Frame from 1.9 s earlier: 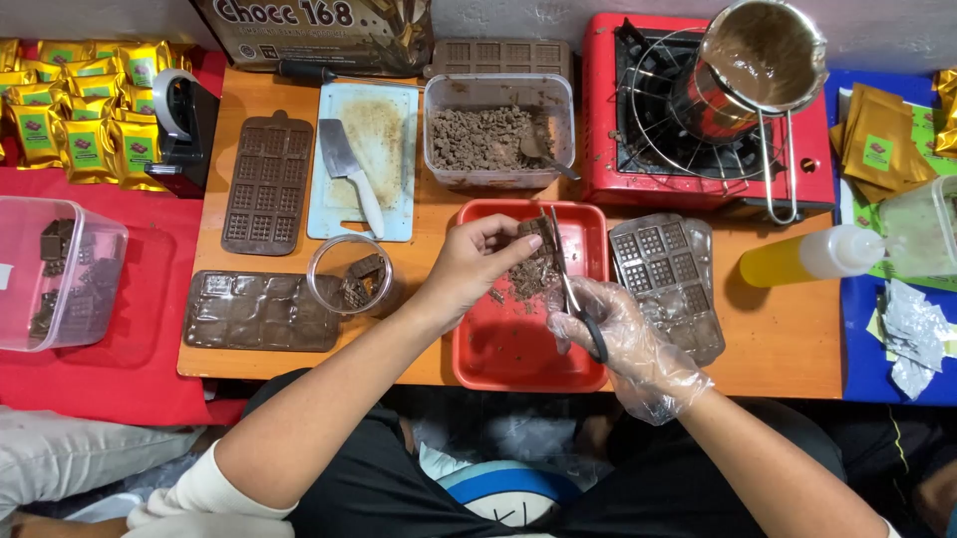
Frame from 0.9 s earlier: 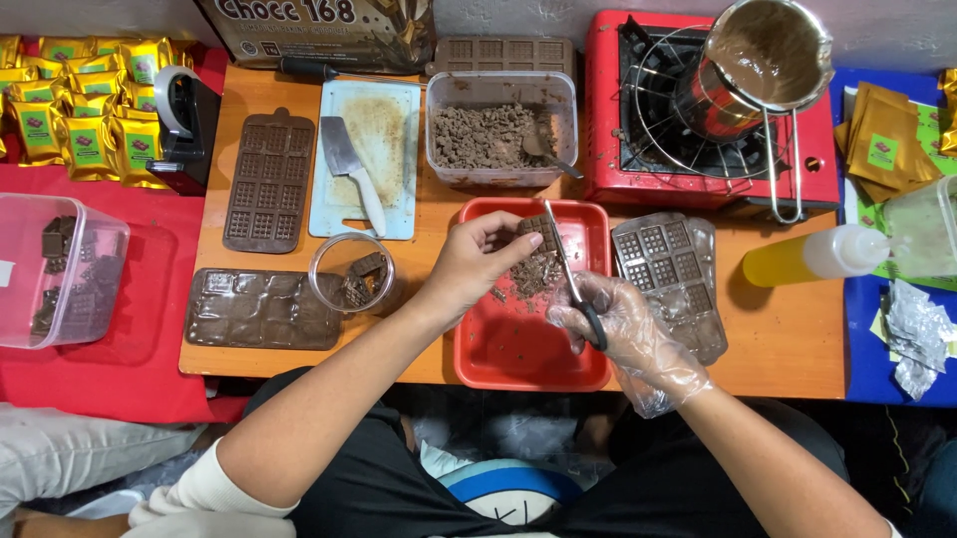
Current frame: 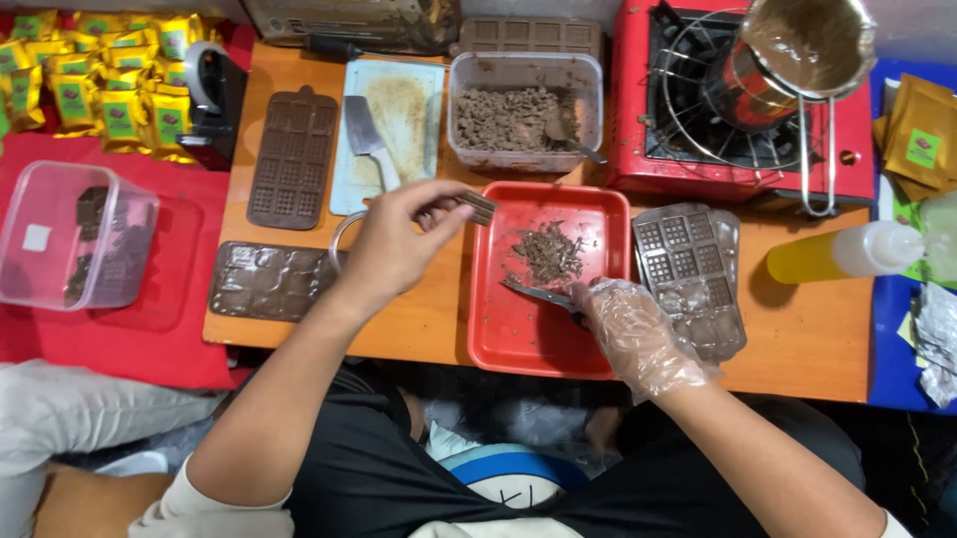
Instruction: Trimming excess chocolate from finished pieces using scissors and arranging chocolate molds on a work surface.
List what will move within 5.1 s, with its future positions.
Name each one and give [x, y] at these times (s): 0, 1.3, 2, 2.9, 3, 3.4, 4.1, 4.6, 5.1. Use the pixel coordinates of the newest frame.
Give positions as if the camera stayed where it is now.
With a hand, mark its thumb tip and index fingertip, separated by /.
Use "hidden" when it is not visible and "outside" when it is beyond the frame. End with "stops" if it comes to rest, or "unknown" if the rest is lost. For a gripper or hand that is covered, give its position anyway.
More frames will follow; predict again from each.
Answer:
brown silicone chocolate mold: [689, 282] [689, 282] [689, 282] [679, 284] [683, 283] [697, 281] [632, 285] [615, 252] [584, 258]
left hand: [467, 217]/[470, 195] [392, 262]/[386, 253] [384, 265]/[389, 251] [528, 298]/[518, 305] [529, 316]/[513, 306] [544, 293]/[519, 280] [510, 289]/[523, 246] [576, 255]/[557, 258] [573, 247]/[573, 230]
right hand: [582, 318]/[585, 304] [589, 310]/[585, 312] [580, 305]/[579, 310] [685, 282]/[719, 255] [687, 292]/[726, 243] [708, 264]/[707, 263] [630, 259]/[649, 227] [608, 230]/[610, 212] [631, 220]/[630, 206]

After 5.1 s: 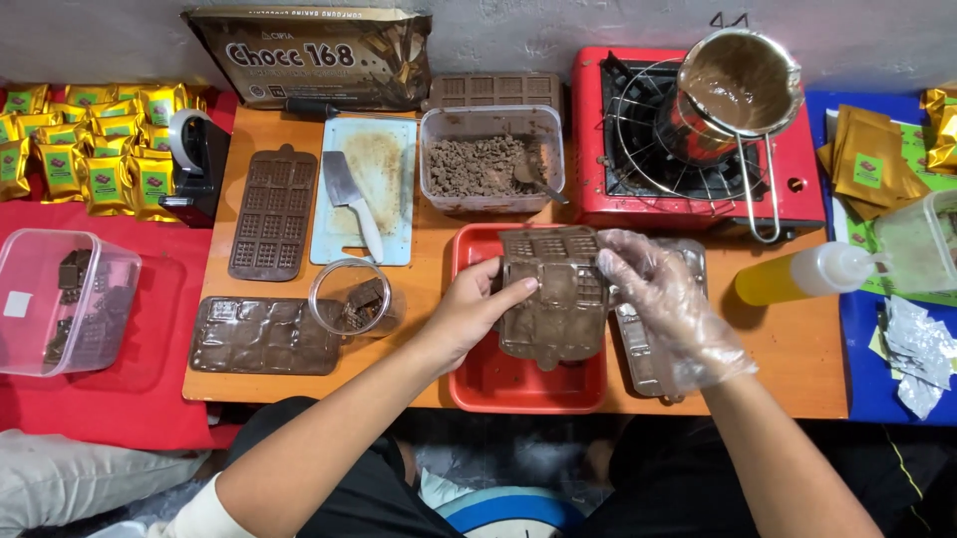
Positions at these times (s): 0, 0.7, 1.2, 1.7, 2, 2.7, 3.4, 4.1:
brown silicone chocolate mold: [553, 293] [534, 299] [538, 298] [550, 296] [582, 298] [667, 311] [657, 305] [657, 305]
small chocolate bar piece: hidden hidden hidden [597, 271] [605, 272] [546, 279] [503, 284] [513, 265]
left hand: [539, 284]/[540, 267] [537, 288]/[536, 274] [539, 294]/[540, 279] [539, 295]/[538, 274] [557, 292]/[550, 284] [528, 291]/[534, 279] [520, 295]/[518, 286] [508, 272]/[508, 264]
right hand: [590, 255]/[591, 242] [544, 312]/[545, 270] [555, 301]/[554, 276] [617, 252]/[598, 247] [595, 253]/[598, 243] [706, 277]/[704, 270] [559, 341]/[563, 325] [562, 375]/[561, 355]

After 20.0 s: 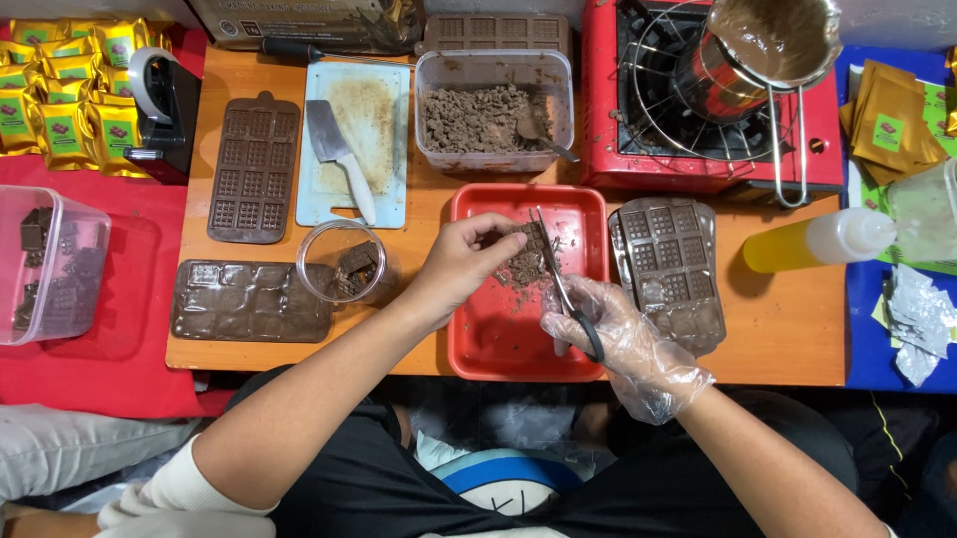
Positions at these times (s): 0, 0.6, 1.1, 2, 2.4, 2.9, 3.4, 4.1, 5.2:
small chocolate bar piece: [523, 233] [525, 230] [518, 222] [526, 225] [522, 226] [405, 178] [346, 249] hidden hidden
left hand: [524, 238]/[528, 225] [527, 236]/[521, 227] [524, 232]/[521, 222] [529, 239]/[521, 232] [528, 240]/[519, 232] [424, 198]/[411, 151] [329, 256]/[346, 238] [363, 270]/[363, 252] [345, 260]/[345, 259]
right hand: [543, 323]/[547, 317] [548, 311]/[561, 307] [545, 310]/[551, 298] [536, 320]/[544, 311] [539, 319]/[549, 315] [554, 307]/[561, 299] [543, 310]/[555, 300] [576, 321]/[572, 302] [573, 333]/[571, 311]

